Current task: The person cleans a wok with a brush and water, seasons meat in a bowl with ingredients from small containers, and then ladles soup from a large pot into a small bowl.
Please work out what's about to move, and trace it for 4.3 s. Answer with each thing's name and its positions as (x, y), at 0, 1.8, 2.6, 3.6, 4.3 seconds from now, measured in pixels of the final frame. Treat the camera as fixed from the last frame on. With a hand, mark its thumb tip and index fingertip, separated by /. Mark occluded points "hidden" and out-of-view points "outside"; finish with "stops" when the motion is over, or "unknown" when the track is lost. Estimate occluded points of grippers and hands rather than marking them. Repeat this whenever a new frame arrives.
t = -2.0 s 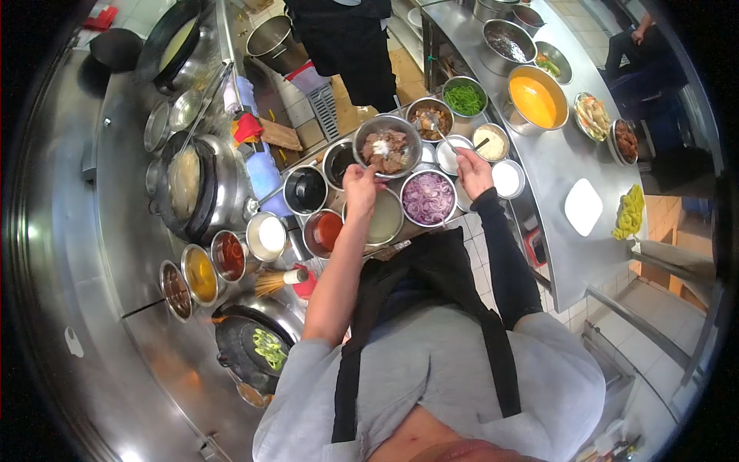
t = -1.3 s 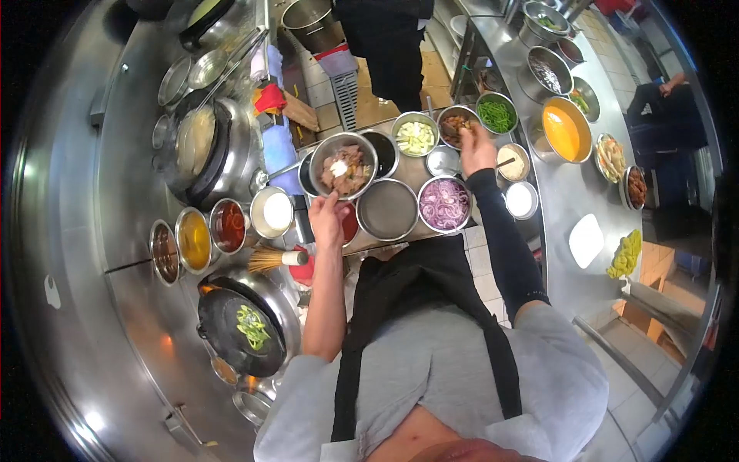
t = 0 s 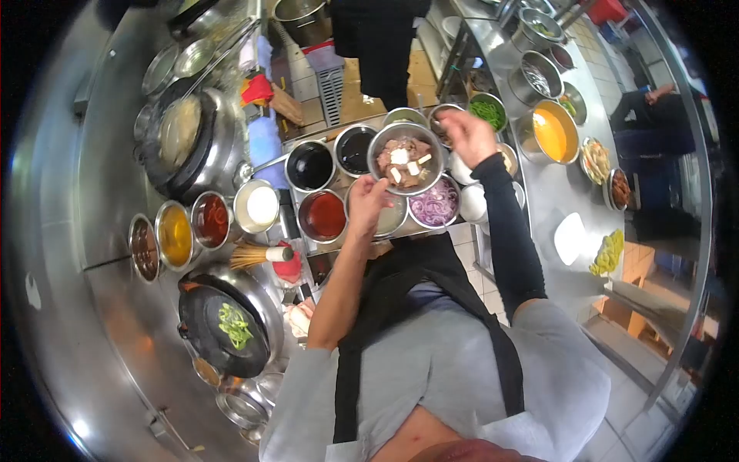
steel bowl of meat: (405, 158) (574, 215) (559, 252) hidden hidden
left hand: (384, 180)/(381, 183) (541, 228)/(533, 231) (430, 365)/(426, 366) (503, 318)/(501, 319) (509, 395)/(521, 391)
right hand: (447, 123)/(445, 112) (558, 252)/(561, 244) (400, 307)/(389, 299) (322, 308)/(328, 297) (442, 389)/(435, 382)

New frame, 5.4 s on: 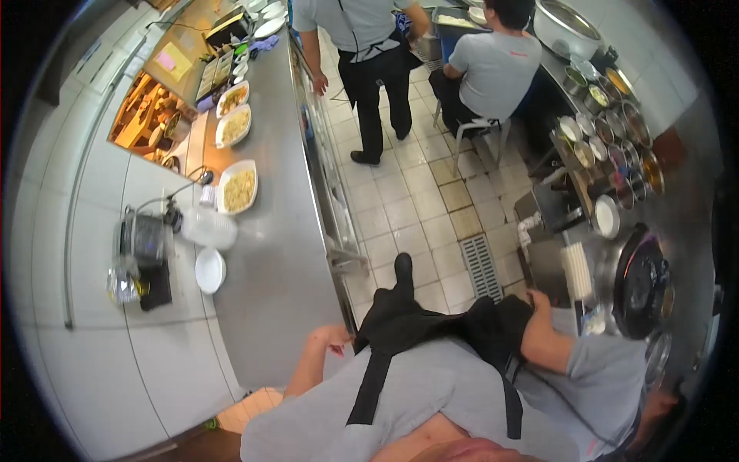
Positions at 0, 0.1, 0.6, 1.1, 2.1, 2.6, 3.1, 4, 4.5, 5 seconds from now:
small white bowl: hidden hidden hidden hidden (241, 7) (241, 7) (241, 6) outside outside outside
left hand: (354, 339)/(347, 342) (353, 287)/(349, 288) (391, 106)/(387, 105) (325, 81)/(320, 88) outside outside (244, 2)/(243, 4) outside outside outside
right hand: (510, 312)/(514, 308) (517, 313)/(520, 312) (465, 183)/(468, 184) outside outside outside outside outside outside outside

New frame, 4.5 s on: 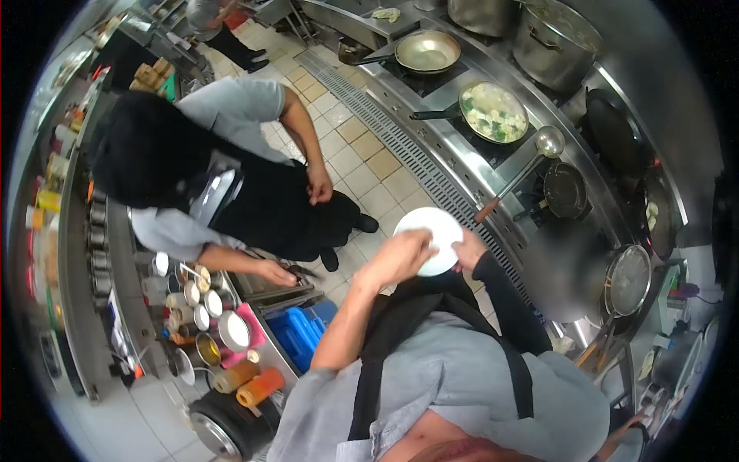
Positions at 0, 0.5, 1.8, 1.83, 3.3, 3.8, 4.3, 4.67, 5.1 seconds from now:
small white bowl: (430, 240) (439, 118) outside outside outside outside outside outside outside
left hand: (431, 248)/(424, 244) (367, 132)/(364, 136) (266, 96)/(267, 98) (266, 94)/(268, 96) outside outside outside outside outside
right hand: (455, 245)/(448, 238) (465, 119)/(465, 114) outside outside outside outside outside outside outside

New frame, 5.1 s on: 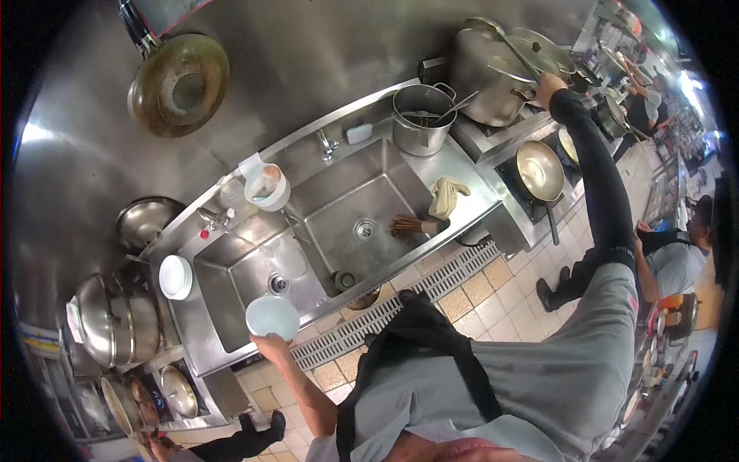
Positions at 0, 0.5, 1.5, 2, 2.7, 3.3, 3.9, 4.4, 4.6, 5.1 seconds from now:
small white bowl: (273, 320) (270, 322) (348, 436) outside outside outside outside outside outside (116, 442)
long steel ladle with wooden handle tip: (512, 49) (504, 59) (410, 193) (319, 390) (301, 407) hidden hidden outside outside (120, 424)
left hand: (268, 336)/(253, 330) (275, 339)/(262, 336) (360, 448)/(346, 443) outside outside outside outside outside outside (120, 448)/(119, 441)
right hand: (543, 99)/(545, 92) (505, 56)/(504, 59) (438, 268)/(430, 253) (356, 401)/(348, 394) (301, 414)/(301, 410) outside outside outside outside (129, 448)/(128, 444)

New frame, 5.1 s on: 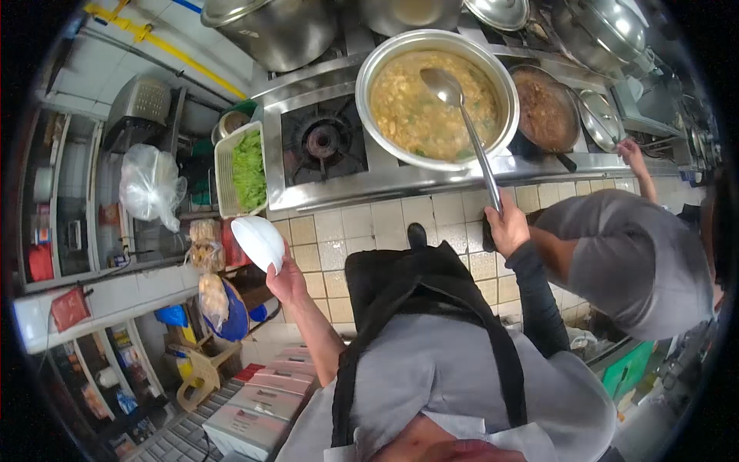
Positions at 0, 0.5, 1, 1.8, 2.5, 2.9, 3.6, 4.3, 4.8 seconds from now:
small white bowl: (259, 244) (257, 157) (261, 134) (286, 115) (284, 118) (293, 112) (291, 107) (296, 100) (316, 77)
long steel ladle with wooden handle tip: (471, 133) (447, 128) (436, 129) (440, 128) (427, 128) (416, 138) (399, 131) (404, 122) (424, 112)
left hand: (273, 262)/(266, 243) (259, 175)/(261, 167) (258, 150)/(260, 142) (275, 127)/(280, 122) (274, 129)/(281, 124) (279, 122)/(285, 119) (276, 117)/(283, 114) (277, 108)/(285, 106) (294, 78)/(299, 78)
right hand: (491, 209)/(496, 190) (463, 211)/(471, 192) (442, 184)/(438, 179) (450, 185)/(444, 180) (451, 187)/(435, 181) (446, 193)/(423, 188) (437, 189)/(408, 182) (444, 183)/(413, 176) (450, 172)/(429, 172)

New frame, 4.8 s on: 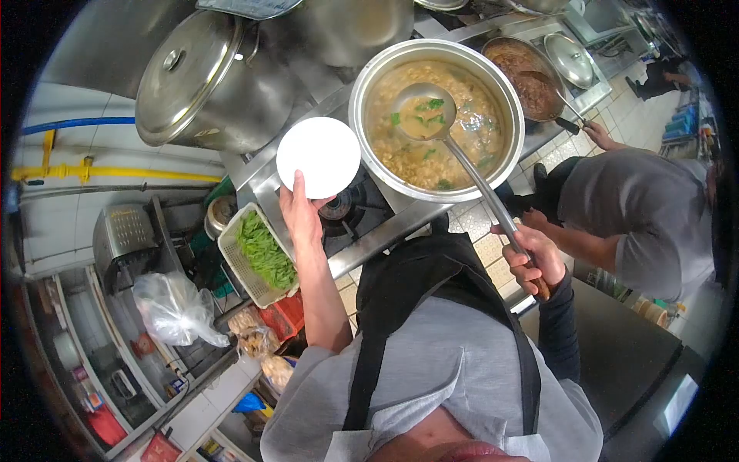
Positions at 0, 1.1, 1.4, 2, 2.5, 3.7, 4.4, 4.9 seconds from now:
small white bowl: (318, 158) (387, 114) (403, 116) (404, 117) (403, 119) (397, 119) (406, 113) (380, 130)
long steel ladle with wooden handle tip: (468, 169) (508, 153) (489, 157) (487, 156) (492, 152) (488, 141) (500, 119) (528, 145)
left hand: (297, 172)/(297, 164) (372, 112)/(361, 108) (384, 112)/(379, 112) (385, 114)/(382, 114) (384, 116)/(379, 117) (378, 117)/(373, 118) (387, 111)/(383, 115) (356, 135)/(356, 135)
right hand: (520, 229)/(496, 232) (554, 233)/(533, 227) (535, 235)/(515, 226) (528, 235)/(511, 223) (534, 226)/(514, 216) (530, 207)/(510, 198) (543, 192)/(528, 181) (578, 217)/(575, 192)

